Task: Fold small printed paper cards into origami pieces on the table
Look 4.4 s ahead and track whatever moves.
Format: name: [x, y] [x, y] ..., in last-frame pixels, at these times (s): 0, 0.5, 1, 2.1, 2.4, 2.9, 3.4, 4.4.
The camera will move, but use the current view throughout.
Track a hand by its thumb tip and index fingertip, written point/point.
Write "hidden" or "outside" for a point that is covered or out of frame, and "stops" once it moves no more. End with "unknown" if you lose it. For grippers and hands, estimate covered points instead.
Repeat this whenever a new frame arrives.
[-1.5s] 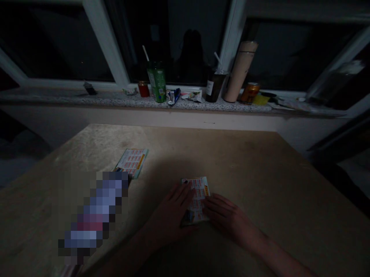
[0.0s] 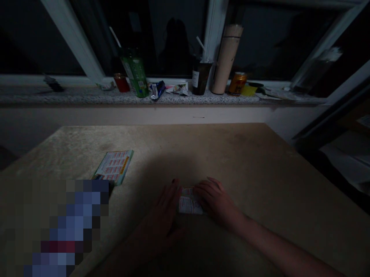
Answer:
left hand: [182, 225]/[182, 190] [194, 253]/[200, 210] [194, 248]/[200, 208] unknown
right hand: [199, 201]/[191, 192] [199, 200]/[190, 191] [198, 200]/[190, 192] [202, 198]/[195, 189] [202, 199]/[195, 190] [202, 198]/[197, 187] [202, 198]/[196, 187] [210, 256]/[195, 214]

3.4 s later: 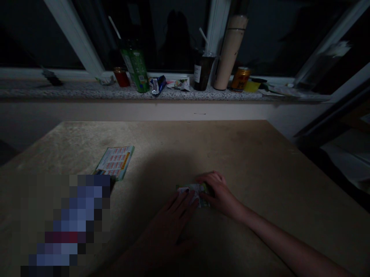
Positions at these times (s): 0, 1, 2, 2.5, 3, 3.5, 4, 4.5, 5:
small printed paper card: [194, 195] [192, 193] [192, 194] [192, 196] [195, 197] [193, 207] [193, 204] stops
right hand: [202, 193]/[196, 183] [210, 249]/[196, 208] [206, 252]/[194, 209] [212, 237]/[198, 207] [219, 234]/[204, 209] [209, 255]/[193, 242] [203, 228]/[193, 205] [202, 218]/[194, 207] [200, 218]/[194, 209]

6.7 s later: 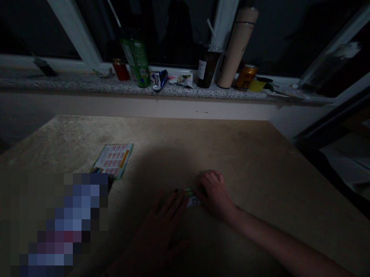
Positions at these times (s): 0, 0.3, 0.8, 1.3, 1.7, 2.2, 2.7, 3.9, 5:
right hand: [197, 187]/[199, 188] [197, 187]/[199, 187] [197, 186]/[199, 187] [197, 211]/[188, 197] [203, 239]/[193, 205] [202, 236]/[193, 205] [201, 236]/[191, 209] [210, 215]/[203, 205] [203, 205]/[193, 190]

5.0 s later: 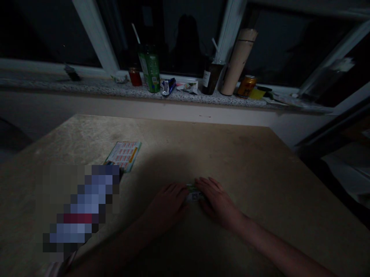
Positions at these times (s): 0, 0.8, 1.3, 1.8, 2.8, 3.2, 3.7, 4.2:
small printed paper card: [194, 192] [195, 191] [195, 192] [193, 189] [191, 189] [190, 186] stops
left hand: [187, 203]/[190, 194] [187, 211]/[197, 204] [187, 214]/[199, 202] [186, 216]/[192, 191] [187, 232]/[194, 197] [189, 233]/[194, 197] stops
right hand: [203, 199]/[194, 185] [201, 200]/[192, 198] [202, 200]/[198, 201] [205, 196]/[197, 195] [203, 203]/[199, 200] [196, 187]/[201, 187] [195, 184]/[199, 185] [195, 183]/[198, 184]

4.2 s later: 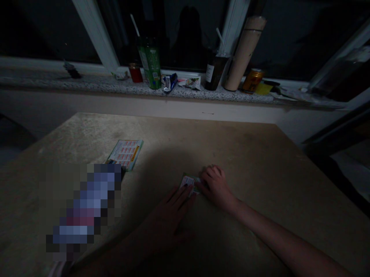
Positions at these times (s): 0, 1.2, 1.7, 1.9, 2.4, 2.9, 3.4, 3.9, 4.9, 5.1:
left hand: [193, 235]/[199, 196] [195, 237]/[199, 196] [198, 240]/[200, 195] [198, 241]/[200, 195] [199, 244]/[199, 197] [199, 245]/[200, 196] unknown
right hand: [198, 182]/[201, 183] [198, 181]/[199, 181] [201, 182]/[198, 183] [201, 181]/[199, 182] [204, 210]/[197, 196] [208, 202]/[201, 193] [212, 198]/[206, 192] [211, 201]/[203, 185] [206, 206]/[196, 191] [207, 201]/[198, 194]

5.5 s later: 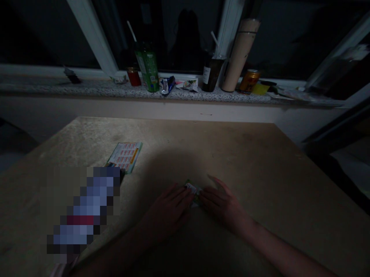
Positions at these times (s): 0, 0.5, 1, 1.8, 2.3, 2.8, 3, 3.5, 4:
small printed paper card: [193, 193] [196, 204] [192, 197] [195, 192] [197, 196] [197, 194] [196, 194] [196, 189] [194, 186]
left hand: [189, 213]/[196, 196] [186, 206]/[194, 201] [181, 196]/[182, 179] [195, 220]/[203, 200] [193, 224]/[203, 203] [193, 216]/[198, 204] [190, 211]/[196, 202] [189, 214]/[200, 194] [191, 220]/[197, 196]
right hand: [204, 204]/[196, 201] [208, 206]/[202, 205] [208, 203]/[204, 200] [206, 206]/[200, 201] [206, 203]/[205, 201] [202, 205]/[204, 204] [201, 203]/[204, 202] [200, 193]/[205, 196] [199, 187]/[201, 188]

